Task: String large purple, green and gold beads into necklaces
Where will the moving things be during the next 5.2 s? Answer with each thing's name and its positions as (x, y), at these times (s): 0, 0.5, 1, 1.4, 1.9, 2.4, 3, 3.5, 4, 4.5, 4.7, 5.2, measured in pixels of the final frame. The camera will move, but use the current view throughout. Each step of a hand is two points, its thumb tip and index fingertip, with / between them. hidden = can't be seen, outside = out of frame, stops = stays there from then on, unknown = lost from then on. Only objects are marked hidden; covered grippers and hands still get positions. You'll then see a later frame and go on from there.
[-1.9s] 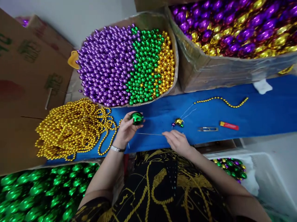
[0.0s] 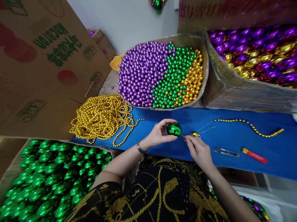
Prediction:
long beading needle: (183, 136) (186, 120) (187, 117) (184, 118) (186, 139) (203, 122) (211, 123) (212, 127) (189, 118) (184, 120) (184, 120) (185, 122)
large green bead: (174, 129) (191, 129) (190, 127) (188, 127) (182, 133) (190, 128) (189, 137) stops
small gold bead: hidden hidden (182, 103) (178, 108) (182, 126) hidden hidden hidden hidden (187, 141) stops
large purple bead: hidden hidden hidden hidden hidden hidden outside (273, 53) (176, 98) (173, 100) (174, 101) (178, 109)
left hand: (176, 140)/(176, 122) (193, 93)/(196, 94) (184, 100)/(185, 99) (180, 107)/(180, 105) (185, 125)/(183, 120) (211, 118)/(211, 116) outside (287, 51)/(289, 46) (174, 92)/(178, 92) (170, 93)/(174, 94) (169, 95)/(174, 95) (178, 110)/(179, 102)
right hand: (188, 141)/(183, 137) (200, 137)/(197, 137) (200, 138)/(196, 137) (196, 139)/(193, 138) (188, 141)/(186, 142) (202, 132)/(199, 125) (210, 126)/(205, 127) (213, 131)/(209, 127) (196, 133)/(192, 132) (193, 134)/(189, 132) stops

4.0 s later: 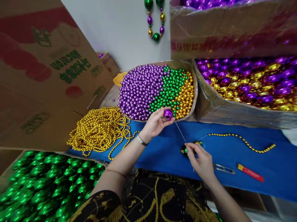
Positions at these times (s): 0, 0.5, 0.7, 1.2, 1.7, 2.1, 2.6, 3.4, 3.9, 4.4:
long beading needle: (181, 133) (177, 134) (177, 134) (178, 136) (177, 137) (177, 137) (177, 138) (179, 139) (179, 130) (181, 128)
large purple bead: (168, 114) (166, 115) (166, 117) (170, 124) (168, 126) (167, 126) (168, 127) (169, 129) (184, 138) (185, 137)
left hand: (166, 110)/(171, 109) (162, 110)/(167, 110) (162, 112)/(167, 111) (170, 126)/(172, 118) (168, 129)/(169, 120) (168, 130)/(169, 120) (168, 132)/(169, 122) (170, 134)/(171, 123) (170, 120)/(173, 112) (177, 111)/(176, 115)

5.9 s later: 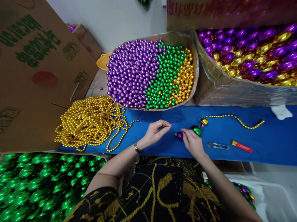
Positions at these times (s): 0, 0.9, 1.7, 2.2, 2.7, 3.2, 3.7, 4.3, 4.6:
long beading needle: (180, 129) (235, 141) hidden hidden hidden outside (248, 115) (183, 123) (182, 126)
gold chain necklace with strung beads: (206, 117) (215, 120) (225, 126) (209, 123) (238, 125) (214, 119) stops
large green bead: (196, 131) (197, 129) (255, 106) (242, 104) (247, 121) (196, 125) stops
small gold bead: hidden hidden outside (267, 95) (243, 108) (211, 126) (211, 126) hidden hidden
large purple bead: (180, 135) (189, 132) (240, 84) (276, 81) (235, 118) (186, 129) stops
small green bead: (176, 134) hidden (254, 69) outside (246, 116) (188, 136) (188, 136) (188, 136) hidden
large gold bead: hidden hidden hidden hidden hidden (251, 54) (258, 55) (173, 106) (171, 110)
left hand: (170, 128)/(171, 128) (193, 132)/(202, 129) (223, 127)/(233, 119) (219, 120)/(215, 127) (199, 114)/(204, 110) (241, 65)/(248, 62) (261, 59)/(260, 52) (173, 105)/(173, 100) (173, 112)/(171, 103)
right hand: (183, 134)/(180, 130) (239, 140)/(233, 138) unknown

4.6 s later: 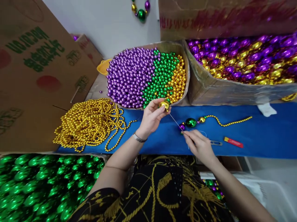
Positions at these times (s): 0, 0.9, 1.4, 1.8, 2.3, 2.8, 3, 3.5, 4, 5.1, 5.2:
long beading needle: (176, 122) (176, 128) (170, 127) (168, 129) (169, 129) (169, 130) (170, 130) (171, 130) (173, 115) (177, 114) (176, 113)
large gold bead: (165, 106) (166, 119) (159, 119) (156, 121) (157, 123) (156, 123) (158, 124) (165, 125) (179, 124) (183, 123) (182, 123)
left hand: (166, 108)/(165, 101) (168, 125)/(164, 114) (161, 124)/(157, 116) (157, 124)/(154, 117) (157, 126)/(155, 118) (157, 128)/(155, 119) (159, 130)/(156, 119) (166, 129)/(165, 120) (162, 105)/(163, 101) (146, 85)/(148, 88) (147, 85)/(149, 88)
right hand: (186, 137)/(182, 133) (183, 137)/(180, 133) (177, 135)/(174, 131) (175, 136)/(172, 132) (176, 136)/(172, 134) (176, 137)/(173, 134) (176, 137)/(173, 133) (175, 135)/(171, 131) (184, 130)/(181, 128) (187, 130)/(185, 127) (186, 130)/(184, 127)

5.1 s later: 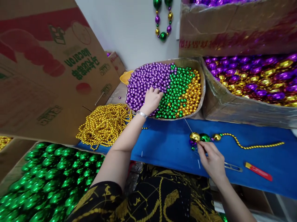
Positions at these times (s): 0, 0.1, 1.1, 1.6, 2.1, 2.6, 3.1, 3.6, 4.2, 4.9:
long beading needle: (189, 127) (188, 127) (178, 130) (177, 134) (181, 136) (176, 133) (168, 136) (161, 145) (168, 144) (175, 147)
large gold bead: (195, 138) (194, 138) (185, 139) (182, 142) stops
small purple bead: hidden hidden (170, 118) (170, 125) (173, 134) (175, 142) stops
large green bead: hidden hidden hidden hidden hidden hidden (76, 171) (144, 130) (156, 134) (164, 139)
left hand: (160, 96)/(162, 98) (161, 95)/(163, 99) (169, 117)/(168, 117) (174, 129)/(172, 123) (178, 139)/(180, 138) (86, 167)/(78, 172) (89, 165)/(79, 164) (142, 131)/(141, 124) (160, 141)/(154, 128) (165, 149)/(160, 130)
right hand: (199, 146)/(196, 142) (198, 146)/(195, 142) (191, 148)/(188, 144) (188, 151)/(184, 147) (186, 147)/(182, 139) (183, 145)/(178, 141) (176, 148)/(172, 144) (175, 157)/(170, 152) (177, 154)/(172, 149) (180, 153)/(176, 151)

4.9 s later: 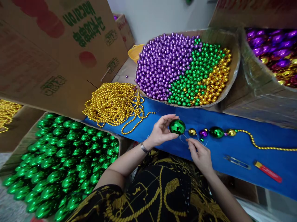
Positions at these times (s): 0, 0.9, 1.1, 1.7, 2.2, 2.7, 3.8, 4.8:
long beading needle: (186, 136) (185, 136) (185, 135) (186, 137) (190, 123) (192, 122) (192, 119) (199, 141)
large green bead: (177, 127) (177, 127) (177, 126) (178, 126) (197, 133) (199, 134) (198, 130) (196, 139)
left hand: (178, 138)/(174, 117) (177, 136)/(175, 119) (177, 133)/(175, 119) (178, 134)/(178, 119) (203, 103)/(206, 103) (194, 94)/(192, 97) (193, 108)/(192, 105) (197, 147)/(204, 137)
right hand: (190, 143)/(186, 140) (189, 143)/(185, 139) (190, 143)/(186, 138) (191, 144)/(188, 141) (203, 143)/(199, 143) (206, 143)/(202, 143) (205, 143)/(200, 142) (200, 145)/(193, 142)

